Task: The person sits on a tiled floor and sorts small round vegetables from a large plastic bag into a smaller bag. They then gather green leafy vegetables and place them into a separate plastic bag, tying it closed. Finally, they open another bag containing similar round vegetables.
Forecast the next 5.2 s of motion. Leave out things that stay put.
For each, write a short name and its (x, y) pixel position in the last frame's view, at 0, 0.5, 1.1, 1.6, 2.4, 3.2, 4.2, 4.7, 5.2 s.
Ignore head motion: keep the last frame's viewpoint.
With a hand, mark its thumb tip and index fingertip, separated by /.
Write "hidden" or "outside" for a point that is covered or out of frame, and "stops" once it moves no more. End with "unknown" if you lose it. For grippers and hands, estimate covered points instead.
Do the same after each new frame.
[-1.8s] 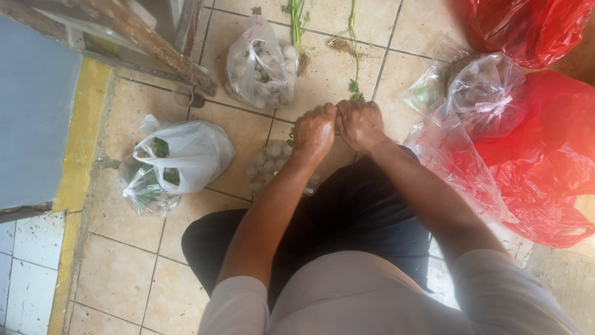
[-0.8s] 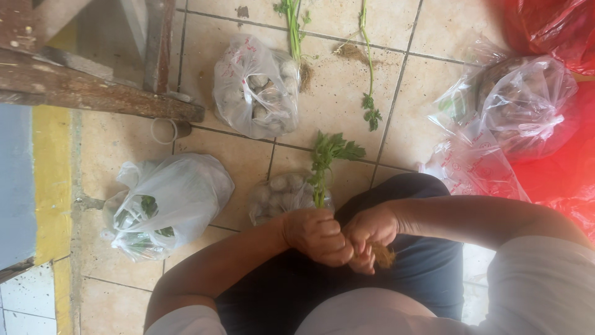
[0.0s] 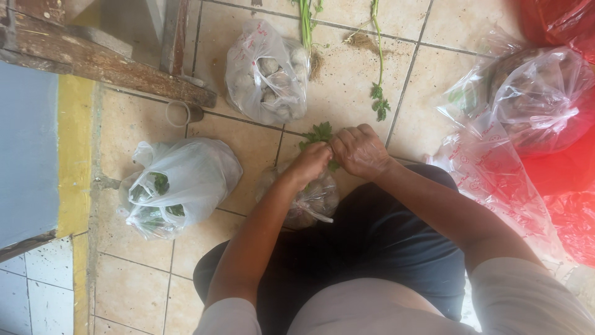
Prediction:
leafy celery bunch: (319, 140) (317, 152) (296, 157) (325, 200) (280, 236) (263, 228) (300, 184) (320, 192) (347, 202)
thin celery sprig: (380, 58) (380, 58) (397, 74) (410, 165) hidden hidden hidden hidden hidden
celery root end: (375, 238) (375, 236) (400, 27) (435, 174) (468, 269) hidden hidden hidden hidden
left hand: (327, 148)/(328, 152) (315, 215)/(314, 211) (300, 190)/(294, 188) (316, 172)/(324, 147) (213, 219)/(215, 216) (203, 226)/(188, 221) (275, 150)/(282, 140) unknown
right hand: (338, 152)/(335, 142) (348, 222)/(343, 226) (393, 26)/(397, 27) (417, 148)/(419, 146) (454, 272)/(453, 263) (486, 240)/(487, 239) (323, 211)/(326, 193) (346, 210)/(353, 189) (346, 202)/(344, 193)

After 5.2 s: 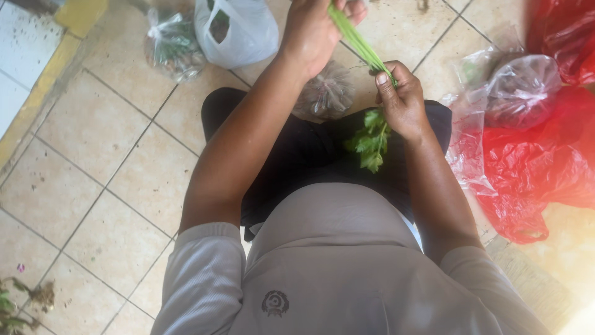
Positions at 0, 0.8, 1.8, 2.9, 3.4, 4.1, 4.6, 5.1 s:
leafy celery bunch: (377, 79) (402, 107) (369, 116) (365, 101) (386, 124) (324, 89) stops
clear bag of small round vegetables: (324, 91) (324, 91) (287, 92) (289, 89) (279, 75) (317, 79) (314, 73) (299, 70)
right hand: (380, 72)/(375, 73) (436, 63)/(444, 59) (374, 77)/(375, 78) (345, 89)/(350, 74) (376, 101)/(384, 90) (344, 75)/(336, 69) (345, 64)/(336, 62) (335, 83)/(334, 86)

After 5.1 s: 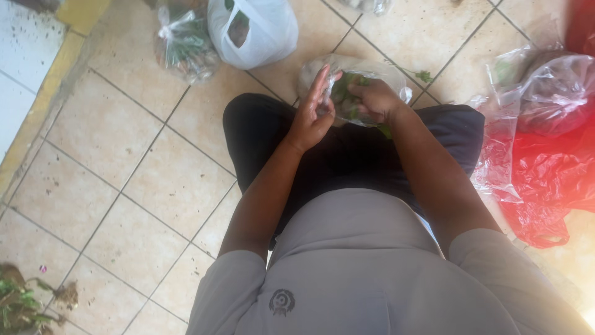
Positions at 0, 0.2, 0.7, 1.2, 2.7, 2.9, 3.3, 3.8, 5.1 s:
leafy celery bunch: (348, 89) (352, 81) (349, 77) (354, 83) hidden hidden hidden (343, 102) (348, 109)
left hand: (332, 113)/(324, 64) (332, 114)/(326, 64) (332, 112)/(324, 62) (340, 106)/(327, 59) (327, 71)/(336, 73) (339, 74)/(341, 64) (344, 79)/(342, 66) (320, 71)/(315, 64) (335, 104)/(337, 102)
right hand: (358, 86)/(356, 88) (391, 61)/(387, 54) (343, 94)/(340, 88) (374, 87)/(373, 85) (348, 108)/(344, 97) (351, 100)/(346, 94) (358, 95)/(360, 90) (369, 93)/(372, 92) (356, 114)/(366, 91)

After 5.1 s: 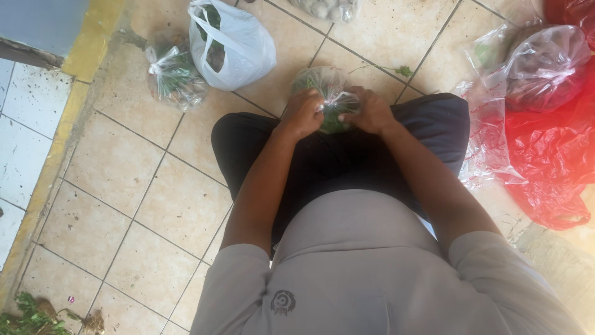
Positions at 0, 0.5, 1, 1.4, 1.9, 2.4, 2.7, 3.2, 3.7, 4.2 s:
clear bag of small round vegetables: (325, 98) (324, 104) (323, 104) (320, 103) (326, 107) (324, 99) (324, 104) (328, 97) (333, 102) (347, 103)
left hand: (317, 114)/(319, 111) (323, 108)/(329, 97) (322, 114)/(330, 91) (319, 113)/(332, 95) (318, 113)/(325, 103) (316, 108)/(311, 98) (313, 105)/(308, 109) (339, 103)/(334, 113) (324, 84)/(324, 83) (329, 115)/(345, 86)
right hand: (341, 120)/(348, 97) (344, 111)/(343, 108) (343, 112)/(342, 95) (335, 117)/(334, 104) (336, 122)/(335, 104) (351, 107)/(350, 102) (355, 99)/(359, 100) (337, 111)/(333, 113) (334, 102)/(331, 109) (336, 122)/(334, 121)

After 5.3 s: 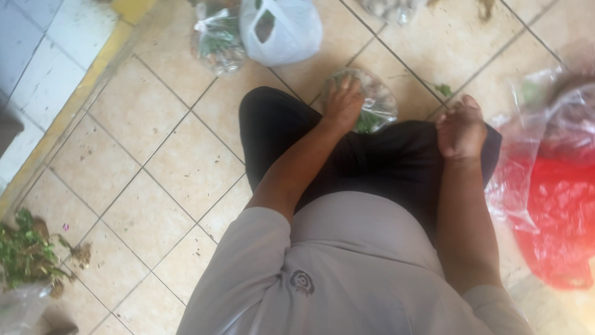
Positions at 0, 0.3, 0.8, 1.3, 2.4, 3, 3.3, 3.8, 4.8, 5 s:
leafy celery bunch: (368, 119) (356, 92) (207, 50) (204, 91) stops
clear bag of small round vegetables: (361, 100) (354, 87) (205, 42) (193, 87) (198, 91) stops
white plastic bag of greens: (281, 28) (281, 28) (281, 28) (281, 28) (302, 52) (319, 51) (371, 62) (371, 84) (377, 99) (387, 95)
left hand: (357, 98)/(358, 95) (349, 72)/(349, 68) (194, 25)/(193, 31) (191, 79)/(182, 81) (313, 63)/(317, 67) (311, 91)/(312, 73) (369, 88)/(375, 83) (385, 85)/(389, 84) (370, 99)/(365, 91) (370, 92)/(366, 85)
right hand: (466, 100)/(466, 93) (473, 95)/(462, 92) (469, 89)/(458, 88) (464, 92)/(456, 91) (396, 93)/(401, 82) (361, 8)/(359, 12) outside (391, 50)/(381, 41) (370, 114)/(369, 109) (390, 107)/(390, 104)

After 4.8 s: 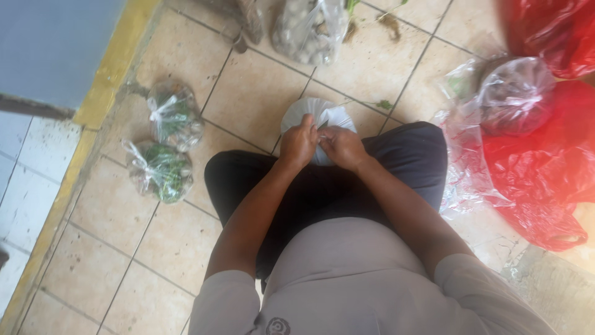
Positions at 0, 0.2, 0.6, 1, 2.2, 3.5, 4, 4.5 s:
white plastic bag of greens: (318, 128) (326, 122) (328, 122) (323, 117) (325, 118) (257, 110) (220, 99) (220, 99)
left hand: (317, 126)/(311, 120) (317, 119)/(312, 114) (321, 128)/(316, 126) (334, 127)/(334, 127) (327, 125)/(339, 107) (244, 107)/(247, 107) (388, 160)/(390, 128) (317, 120)/(355, 101)
right hand: (320, 140)/(318, 136) (336, 129)/(336, 126) (358, 127)/(363, 125) (341, 117)/(336, 117) (334, 131)/(335, 131) (438, 104)/(415, 101) (389, 140)/(369, 108) (326, 208)/(313, 168)

